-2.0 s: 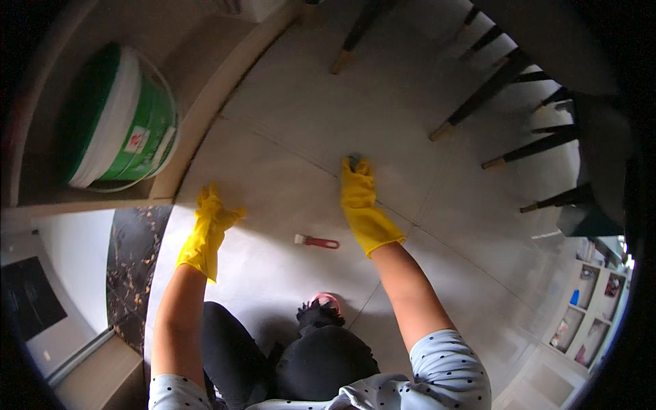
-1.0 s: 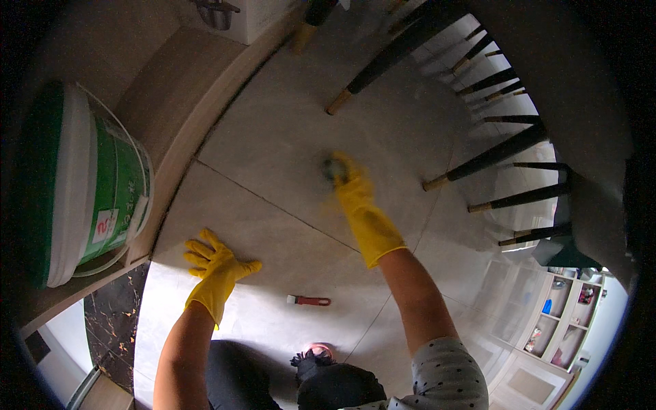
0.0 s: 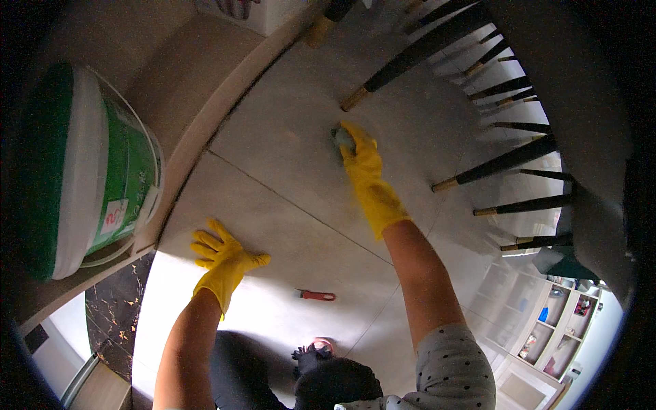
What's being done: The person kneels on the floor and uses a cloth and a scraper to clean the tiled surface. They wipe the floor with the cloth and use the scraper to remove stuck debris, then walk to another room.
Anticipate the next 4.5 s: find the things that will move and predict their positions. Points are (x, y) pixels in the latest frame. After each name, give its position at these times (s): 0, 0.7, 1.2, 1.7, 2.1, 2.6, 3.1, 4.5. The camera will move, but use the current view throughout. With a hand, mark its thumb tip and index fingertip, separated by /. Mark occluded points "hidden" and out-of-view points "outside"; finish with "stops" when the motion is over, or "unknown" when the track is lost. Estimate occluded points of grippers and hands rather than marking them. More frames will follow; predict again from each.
light blue-green cloth: (342, 140) (322, 148) (308, 154) hidden hidden hidden (201, 217) (251, 236)
right hand: (346, 149)/(346, 125) (329, 135)/(336, 114) (315, 161)/(314, 139) (280, 88)/(280, 68) (232, 155)/(221, 139) (218, 168)/(208, 149) (208, 218)/(199, 203) (256, 232)/(248, 216)

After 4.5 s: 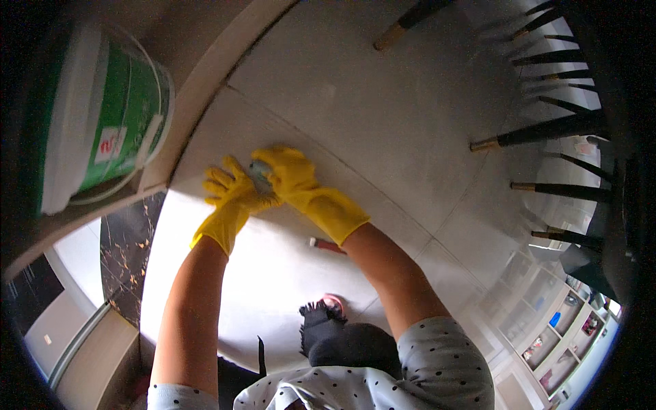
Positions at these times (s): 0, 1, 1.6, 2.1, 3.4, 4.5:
light blue-green cloth: (260, 175) (252, 199) (422, 223) (245, 230) hidden (292, 234)
left hand: (282, 196)/(225, 160) (305, 260)/(315, 251) (179, 317)/(187, 313) (192, 304)/(195, 306) (202, 306)/(202, 303) (196, 305)/(199, 303)
right hand: (267, 171)/(258, 154) (257, 211)/(253, 192) (416, 222)/(430, 212) (249, 233)/(255, 214) (208, 184)/(203, 170) (292, 231)/(304, 218)

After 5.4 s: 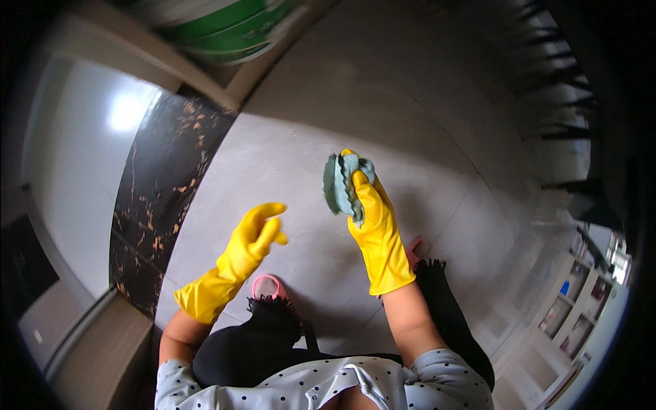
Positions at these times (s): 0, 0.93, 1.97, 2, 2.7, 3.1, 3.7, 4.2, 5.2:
light blue-green cloth: (345, 183) (300, 201) (290, 213) (286, 217) (387, 249) (323, 170) (330, 186) (372, 234) (431, 206)
red-handled scraper: hidden (258, 261) (274, 267) (271, 271) hidden hidden (257, 266) (259, 276) (262, 267)
left hand: (275, 219)/(281, 209) (280, 211)/(283, 208) (268, 208)/(291, 209) (264, 210)/(292, 204) (278, 221)/(280, 206) (271, 226)/(273, 211) (272, 223)/(275, 211) (277, 231)/(281, 220) (262, 283)/(256, 259)
right hand: (363, 173)/(350, 159) (317, 183)/(303, 179) (296, 208)/(280, 195) (290, 213)/(274, 200) (377, 245)/(383, 242) (306, 176)/(324, 165) (320, 197)/(330, 183) (367, 237)/(376, 228) (432, 195)/(430, 198)

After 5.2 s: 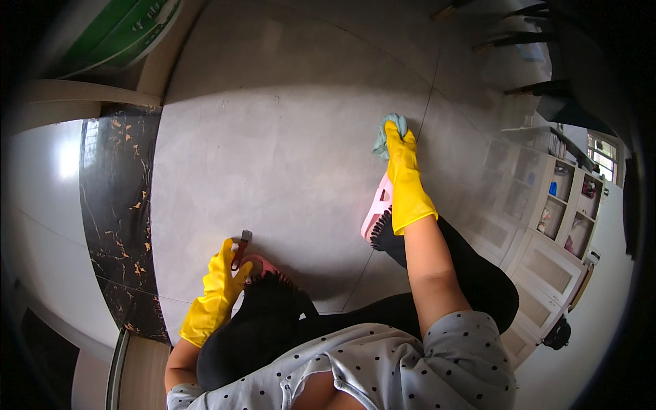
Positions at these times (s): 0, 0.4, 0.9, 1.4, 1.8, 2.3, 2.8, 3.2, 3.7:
light blue-green cloth: (390, 133) (411, 108) (458, 132) (436, 148) (423, 153) (424, 158) (429, 165) (410, 167) (404, 170)
red-handled scraper: (240, 251) (228, 243) (284, 229) (329, 206) (334, 186) (334, 190) (336, 196) (335, 184) (338, 181)
left hand: (246, 268)/(230, 246) (234, 249)/(226, 243) (283, 236)/(295, 229) (330, 213)/(335, 215) (337, 186)/(343, 196) (335, 198)/(343, 202) (331, 205)/(337, 208) (340, 190)/(346, 197) (343, 182)/(348, 194)
right hand: (387, 121)/(386, 125) (417, 90)/(416, 96) (468, 116)/(466, 120) (445, 131)/(438, 132) (432, 133)/(432, 149) (433, 140)/(434, 154) (430, 148)/(430, 153) (419, 152)/(417, 160) (411, 155)/(408, 162)

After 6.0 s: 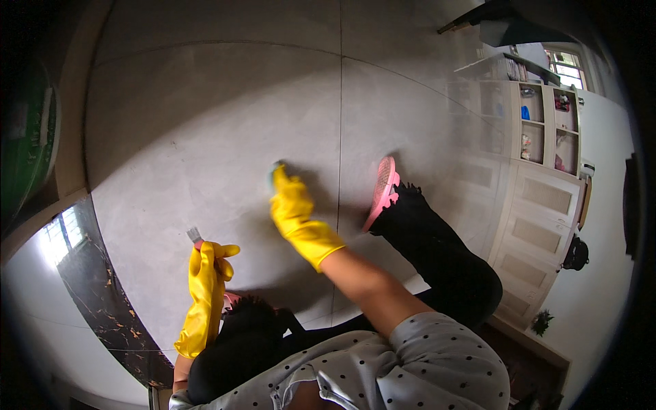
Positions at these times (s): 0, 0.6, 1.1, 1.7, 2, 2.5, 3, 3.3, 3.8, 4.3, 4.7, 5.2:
light blue-green cloth: (275, 174) (340, 216) (312, 211) (303, 183) (318, 205) (225, 154) (259, 269) (217, 200) (219, 240) (191, 188) (189, 208) (196, 203)
red-handled scraper: (199, 243) (162, 274) (155, 278) (157, 282) (150, 280) (154, 281) (156, 305) (151, 314) (154, 329) (156, 325) (165, 256) (157, 265)
left hand: (204, 242)/(216, 249) (167, 270)/(179, 272) (160, 276)/(171, 277) (161, 277)/(173, 279) (156, 276)/(168, 277) (159, 278)/(169, 278) (160, 301)/(170, 300) (156, 310)/(166, 307) (157, 323)/(167, 321) (159, 321)/(167, 319) (187, 261)/(176, 249) (171, 254)/(173, 252)
right hand: (285, 185)/(288, 169) (325, 215)/(336, 204) (305, 218)/(308, 204) (295, 190)/(297, 174) (315, 207)/(319, 195) (238, 165)/(239, 146) (258, 268)/(255, 263) (222, 215)/(218, 202) (209, 238)/(218, 230) (197, 201)/(185, 185) (179, 202)/(184, 183) (203, 186)/(195, 173)

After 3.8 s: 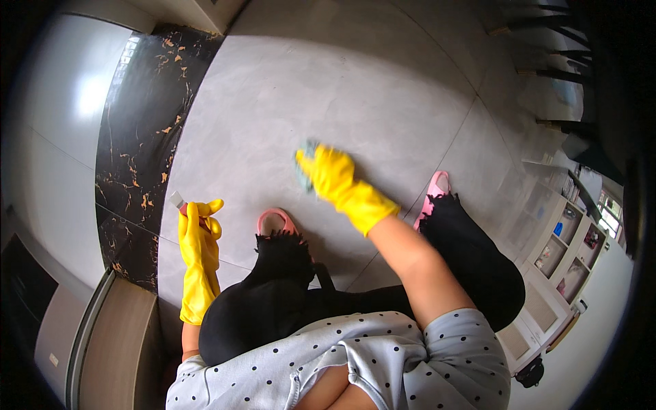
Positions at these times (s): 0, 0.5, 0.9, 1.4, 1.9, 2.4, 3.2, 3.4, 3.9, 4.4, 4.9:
light blue-green cloth: (306, 165) (324, 104) (338, 113) (344, 114) (328, 123) (342, 126) (309, 202) (291, 201) (284, 212) (288, 117) (291, 120)
red-handled scraper: (182, 207) (188, 203) (285, 135) (263, 138) (299, 130) (227, 165) (198, 204) (195, 215) (190, 256) (208, 235) hidden
left hand: (192, 203)/(204, 207) (196, 202)/(207, 204) (311, 152)/(299, 137) (295, 137)/(293, 137) (316, 138)/(322, 139) (238, 162)/(257, 162) (207, 199)/(222, 191) (203, 209)/(218, 201) (195, 250)/(206, 239) (219, 228)/(229, 217) (325, 184)/(321, 155)
right hand: (300, 158)/(310, 157) (320, 118)/(320, 98) (344, 100)/(342, 92) (371, 104)/(359, 92) (346, 112)/(322, 99) (341, 136)/(335, 122) (311, 210)/(307, 205) (295, 200)/(293, 194) (285, 218)/(276, 216) (280, 110)/(273, 102) (291, 90)/(285, 109)

